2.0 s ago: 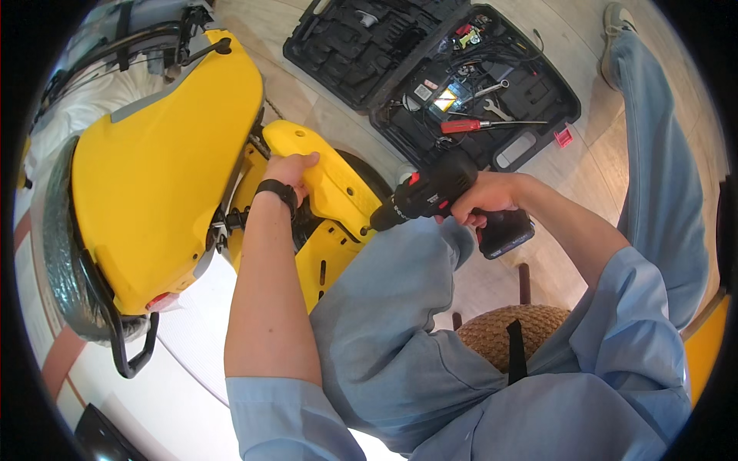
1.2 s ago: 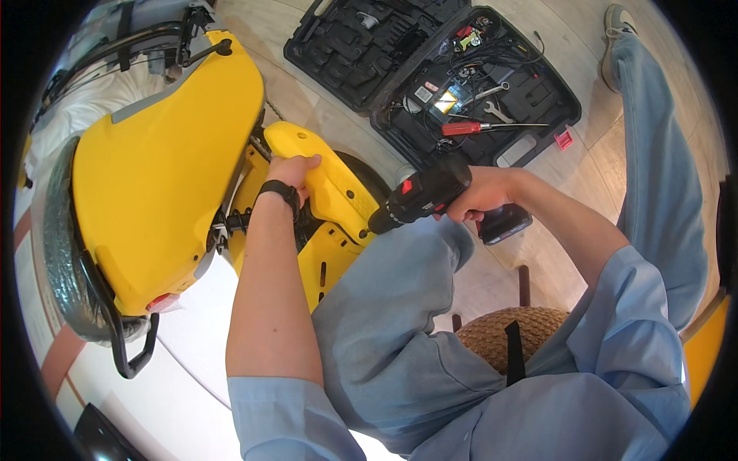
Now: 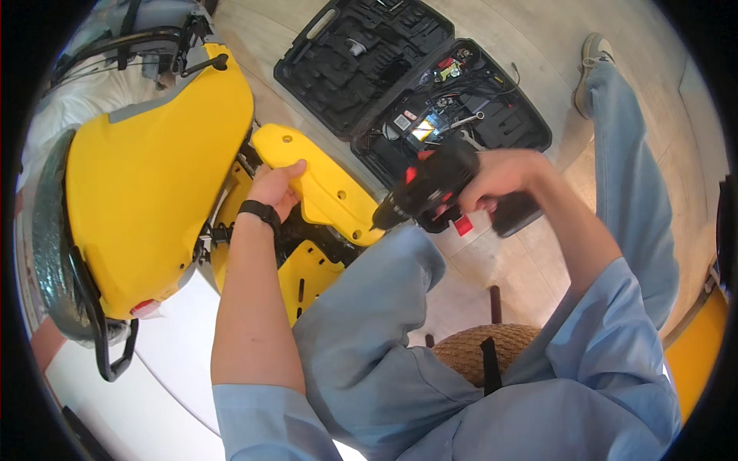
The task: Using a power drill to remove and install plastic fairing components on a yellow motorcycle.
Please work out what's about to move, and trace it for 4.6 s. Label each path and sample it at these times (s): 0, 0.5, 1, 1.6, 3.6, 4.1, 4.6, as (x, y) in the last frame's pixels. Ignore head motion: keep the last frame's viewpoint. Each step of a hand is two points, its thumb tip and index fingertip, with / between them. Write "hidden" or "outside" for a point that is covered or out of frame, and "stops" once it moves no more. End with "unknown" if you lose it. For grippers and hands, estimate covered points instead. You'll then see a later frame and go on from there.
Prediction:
yellow oblong plastic cover: (321, 187) (351, 116) (496, 20) (353, 63) (290, 73) (239, 56) (242, 78)
black cordless power drill: (436, 182) (587, 104) (537, 231) stops
left hand: (302, 161)/(298, 153) (278, 92)/(292, 79) outside (181, 62)/(214, 31) (175, 79)/(192, 64) (124, 128)/(152, 97) (138, 128)/(161, 95)
right hand: (470, 214)/(456, 211) (573, 124)/(590, 111) (532, 251)/(557, 236) (478, 203)/(483, 188) (416, 177)/(419, 171) (372, 105)/(375, 105) (356, 101)/(357, 101)

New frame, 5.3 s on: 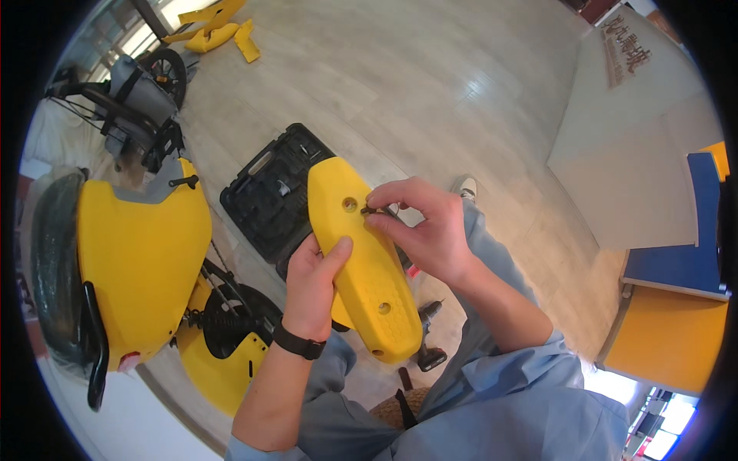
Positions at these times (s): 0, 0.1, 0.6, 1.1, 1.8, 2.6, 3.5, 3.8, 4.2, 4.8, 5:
yellow oblong plastic cover: (364, 263) (375, 267) (386, 277) (391, 278) (404, 289) (403, 286) (404, 281) (403, 280) (401, 286) (323, 244) (297, 223)
small black fastener: (368, 211) (372, 213) (385, 220) (390, 221) (401, 230) (406, 229) (406, 225) (405, 225) (396, 221) hidden hidden
left hand: (347, 238)/(351, 224) (361, 244)/(364, 228) (375, 253)/(378, 235) (385, 254)/(386, 238) (401, 264)/(399, 247) (405, 262)/(401, 246) (404, 263)/(402, 246) (402, 262)/(400, 245) (397, 257)/(397, 244) (258, 200)/(270, 187) (200, 203)/(203, 190)
right hand: (378, 219)/(378, 201) (385, 223)/(387, 205) (397, 230)/(395, 212) (401, 229)/(400, 217) (408, 227)/(404, 221) (414, 229)/(411, 220) (413, 213)/(424, 209) (411, 214)/(425, 212) (399, 215)/(413, 211) (408, 218)/(411, 220) (400, 264)/(404, 260)

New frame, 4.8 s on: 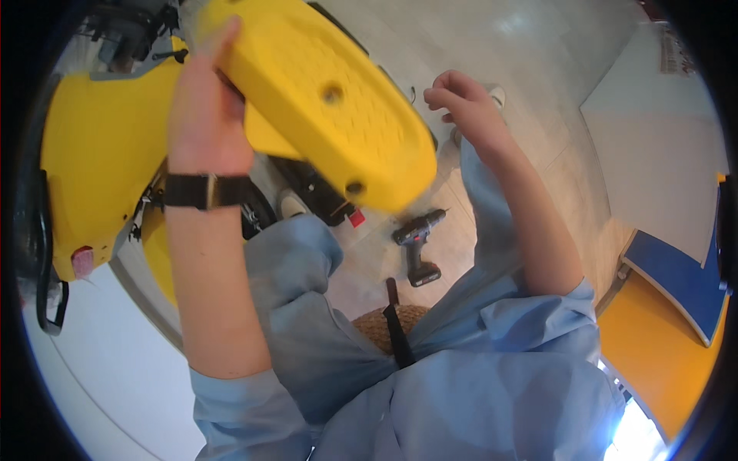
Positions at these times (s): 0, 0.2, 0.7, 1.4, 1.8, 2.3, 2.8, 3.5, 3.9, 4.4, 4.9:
yellow oblong plastic cover: (314, 92) (287, 75) (377, 87) (334, 95) (299, 95) (271, 94) (291, 91) (332, 87) (372, 89) (330, 92) (325, 92)
small black fastener: hidden hidden hidden hidden hidden hidden hidden (469, 56) (446, 135) (423, 140) (429, 109)
left hand: (235, 28)/(256, 23) (166, 48)/(176, 40) (182, 78)/(189, 71) (188, 81)/(199, 71) (181, 80)/(193, 68) (168, 72)/(187, 55) unknown
right hand: (430, 87)/(432, 93) (407, 154)/(411, 152) (327, 209)/(318, 186) (337, 204)/(337, 197) (330, 212)/(328, 206) (329, 211)/(328, 206) (398, 139)/(401, 133) (440, 48)/(449, 44) (444, 142)/(455, 116) (419, 151)/(433, 126) (425, 131)/(437, 105)

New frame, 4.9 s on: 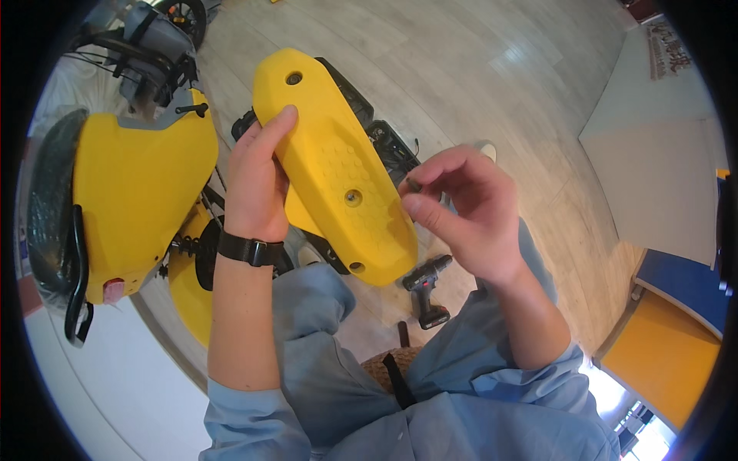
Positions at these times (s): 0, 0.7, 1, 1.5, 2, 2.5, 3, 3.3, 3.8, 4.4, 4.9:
yellow oblong plastic cover: (334, 167) (401, 184) (407, 178) (407, 178) (403, 179) (296, 187) (308, 218) (319, 217) (335, 207) (389, 248) (368, 234)
small black fastener: (294, 78) (399, 117) (412, 123) (412, 122) (398, 106) (266, 115) (277, 164) (294, 174) (310, 157) (339, 147) (320, 155)
small black fastener: (413, 186) hidden hidden hidden hidden (450, 160) (422, 178) hidden hidden hidden hidden
small black fastener: hidden hidden hidden hidden hidden hidden hidden hidden (411, 176) (438, 271) (408, 269)
left hand: (285, 108)/(304, 102) (391, 163)/(387, 130) (411, 181)/(402, 136) (410, 179)/(402, 138) (382, 156)/(379, 126) (252, 146)/(273, 137) (267, 193)/(284, 184) (285, 199)/(296, 187) (304, 182)/(312, 168) (335, 199)/(347, 164) (327, 198)/(327, 168)
right hand: (411, 205)/(420, 182) (429, 143)/(432, 118) (426, 143)/(428, 116) (426, 141)/(426, 115) (461, 115)/(455, 98) (452, 163)/(453, 157) (426, 183)/(423, 175) (429, 196)/(420, 189) (417, 183)/(400, 158) (444, 274)/(445, 263) (419, 275)/(422, 259)

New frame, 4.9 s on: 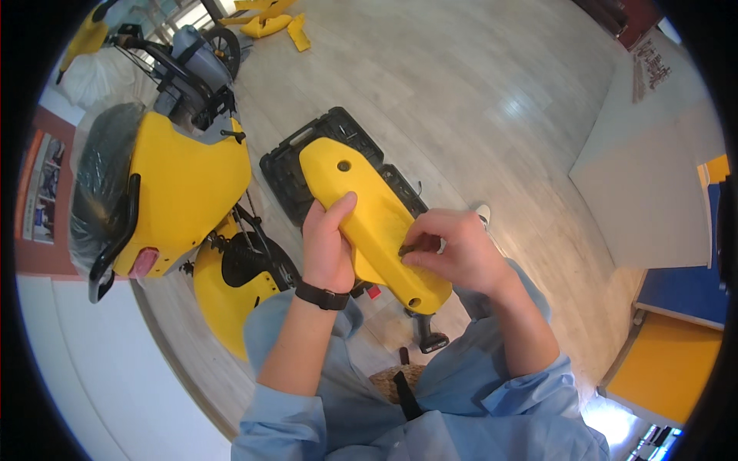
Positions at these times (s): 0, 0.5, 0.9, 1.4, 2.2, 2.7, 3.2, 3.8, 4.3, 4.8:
yellow oblong plastic cover: (375, 226) (365, 231) (362, 230) (350, 231) (360, 235) (362, 228) (380, 191) (388, 222) stops
small black fastener: (344, 166) (340, 165) (337, 163) (336, 161) (340, 163) (352, 154) (386, 157) (396, 198) hidden hidden
small black fastener: (404, 251) (399, 252) (399, 250) (392, 249) (403, 249) (404, 241) (405, 236) (405, 233) hidden hidden
left hand: (347, 194)/(347, 178) (344, 193)/(344, 178) (340, 190)/(343, 176) (337, 190)/(340, 175) (341, 191)/(344, 174) (337, 181)/(350, 177) (375, 212)/(382, 217) (427, 229)/(431, 241) (395, 220)/(385, 213) (263, 317)/(215, 312)
right hand: (413, 257)/(414, 243) (419, 255)/(416, 248) (418, 249)/(414, 243) (412, 252)/(409, 244) (416, 248)/(417, 213) (419, 229)/(415, 202) (414, 204)/(410, 196) (411, 232)/(410, 222) (445, 214)/(439, 191) (594, 295)/(589, 280)

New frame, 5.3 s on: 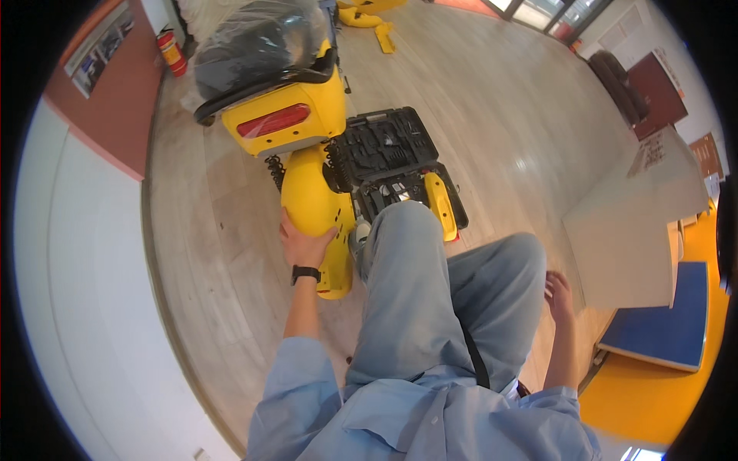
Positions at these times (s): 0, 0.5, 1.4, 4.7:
left hand: (333, 230)/(284, 208) (329, 238)/(282, 216) (313, 253)/(273, 223) unknown
right hand: (551, 277)/(547, 272) (458, 163)/(457, 157) (408, 181)/(406, 178) (411, 186)/(411, 183)

